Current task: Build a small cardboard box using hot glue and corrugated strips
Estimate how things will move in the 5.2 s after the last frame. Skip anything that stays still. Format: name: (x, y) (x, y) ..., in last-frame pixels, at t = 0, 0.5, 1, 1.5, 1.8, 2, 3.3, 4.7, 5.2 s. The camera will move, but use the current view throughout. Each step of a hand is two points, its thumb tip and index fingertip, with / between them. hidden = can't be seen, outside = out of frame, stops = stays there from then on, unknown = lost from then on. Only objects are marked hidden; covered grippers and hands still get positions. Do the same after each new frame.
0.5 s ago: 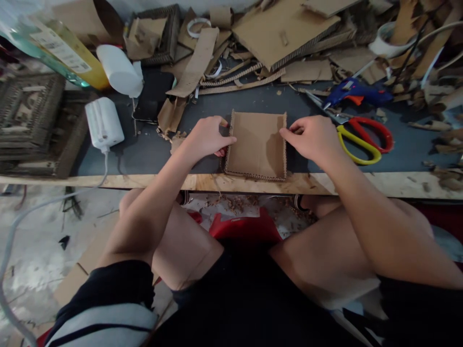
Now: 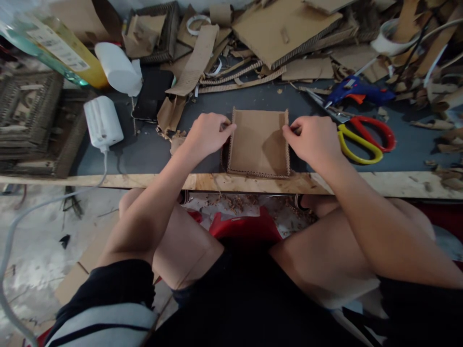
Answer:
corrugated cardboard strip: (243, 85) (244, 90) (243, 102) (261, 98) (272, 94) (265, 105) (266, 112) (272, 98) (268, 99)
left hand: (229, 126)/(228, 130) (213, 104)/(217, 96) (219, 110)/(221, 119) (236, 102)/(235, 102) (234, 103)/(234, 103) (236, 99)/(234, 85) (239, 110)/(241, 108) (244, 98)/(248, 84) (244, 128)/(246, 100)
right hand: (283, 127)/(284, 135) (291, 123)/(293, 132) (282, 125)/(285, 96) (297, 102)/(292, 100) (308, 100)/(300, 93) (299, 106)/(290, 104) (297, 115)/(288, 124) (300, 95)/(292, 94) (302, 94)/(291, 92)

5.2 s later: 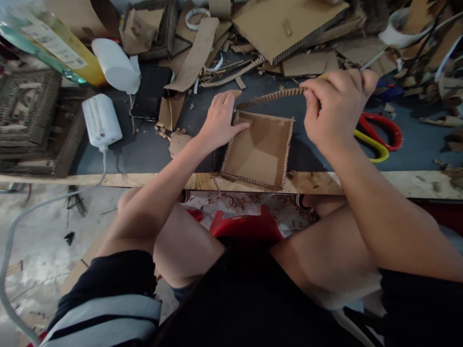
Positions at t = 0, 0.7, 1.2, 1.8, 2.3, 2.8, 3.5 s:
corrugated cardboard strip: (269, 96) (269, 86) (257, 119) (241, 125) (233, 121) (222, 109) (233, 125)
scissors with red and yellow handles: (362, 132) (362, 132) (362, 132) (346, 124) (330, 117) (306, 125) (293, 137)
left hand: (244, 126)/(246, 97) (254, 105)/(249, 71) (261, 125)/(260, 127) (264, 110)/(253, 119) (257, 92)/(249, 113) (234, 74)/(234, 98) (258, 90)/(252, 110)
right hand: (304, 90)/(293, 88) (305, 91)/(296, 91) (273, 117)/(262, 114) (346, 139)/(362, 132) (311, 141)/(332, 132) (312, 144)/(304, 141) (284, 160)/(290, 149)

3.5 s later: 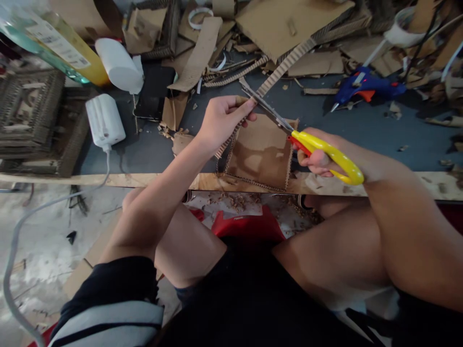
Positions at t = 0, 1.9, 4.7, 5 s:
corrugated cardboard strip: (237, 125) (257, 119) (227, 78) (227, 79)
left hand: (263, 90)/(255, 109) (263, 111)/(260, 104) (234, 88)/(238, 95) (237, 90)/(239, 96)

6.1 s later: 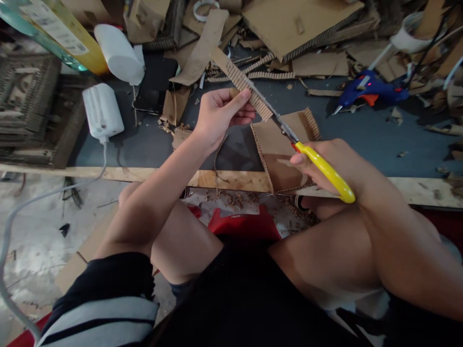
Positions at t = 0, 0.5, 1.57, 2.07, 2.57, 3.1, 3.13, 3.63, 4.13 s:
corrugated cardboard strip: (242, 84) (242, 85) (250, 100) (264, 104) (267, 113) (266, 114) (266, 114) (268, 120) (262, 103)
scissors with red and yellow handles: (300, 147) (296, 146) (296, 147) (298, 144) (298, 144) (298, 145) (298, 145) (294, 145) (299, 116)
left hand: (245, 92)/(246, 104) (250, 96)/(249, 110) (250, 97)/(250, 113) (244, 84)/(244, 94) (254, 87)/(248, 105) (256, 85)/(247, 105) (256, 84)/(247, 105) (255, 94)/(252, 113) (254, 81)/(244, 103)

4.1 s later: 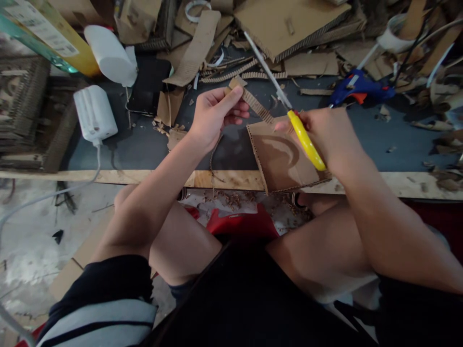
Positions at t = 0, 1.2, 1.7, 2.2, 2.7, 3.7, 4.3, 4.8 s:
shallow square cardboard tray: (285, 153) (285, 153) (284, 164) stops
corrugated cardboard strip: (255, 103) (281, 88) (277, 137) (277, 137) (277, 137) (277, 137) (277, 137) (282, 139)
scissors with red and yellow handles: (292, 115) (290, 89) stops
blue hot glue gun: (360, 88) (360, 88) (360, 90) (407, 51) (346, 85) (353, 86) (320, 69) (353, 55)
left hand: (247, 82)/(237, 103) (263, 111)/(263, 101) (250, 178)/(251, 170) (252, 157)/(259, 153) (260, 161)/(256, 157) (260, 161)/(256, 156) (267, 160)/(266, 153) (266, 137)/(271, 136)
right hand: (264, 116)/(288, 139) (293, 99)/(286, 99) (348, 104)/(377, 70) (375, 68)/(402, 61) (337, 106)/(353, 98) (345, 107)/(357, 95) (309, 98)/(322, 85) (336, 90)/(350, 74)

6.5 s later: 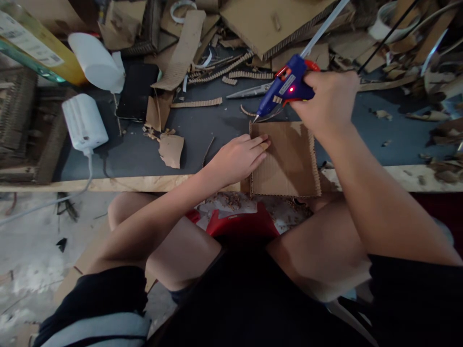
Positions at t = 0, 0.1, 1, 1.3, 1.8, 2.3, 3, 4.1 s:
corrugated cardboard strip: (197, 103) (197, 103) (197, 103) (197, 103) (197, 103) (197, 103) (201, 106) (259, 108)
blue hot glue gun: (287, 86) (288, 85) (298, 84) (301, 83) (303, 82) (340, 64) (356, 84) (369, 78)
left hand: (264, 153)/(269, 142) (264, 153)/(269, 143) (263, 153)/(269, 143) (263, 153)/(269, 142) (262, 152)/(270, 142) (244, 128)/(255, 117) (202, 96)/(198, 104) (242, 114)/(242, 118)
right hand: (290, 101)/(298, 102) (291, 100)/(299, 102) (308, 100)/(313, 99) (310, 99)/(313, 99) (302, 105)/(312, 92) (328, 88)/(352, 84) (346, 88)/(390, 76) (281, 114)/(270, 118)

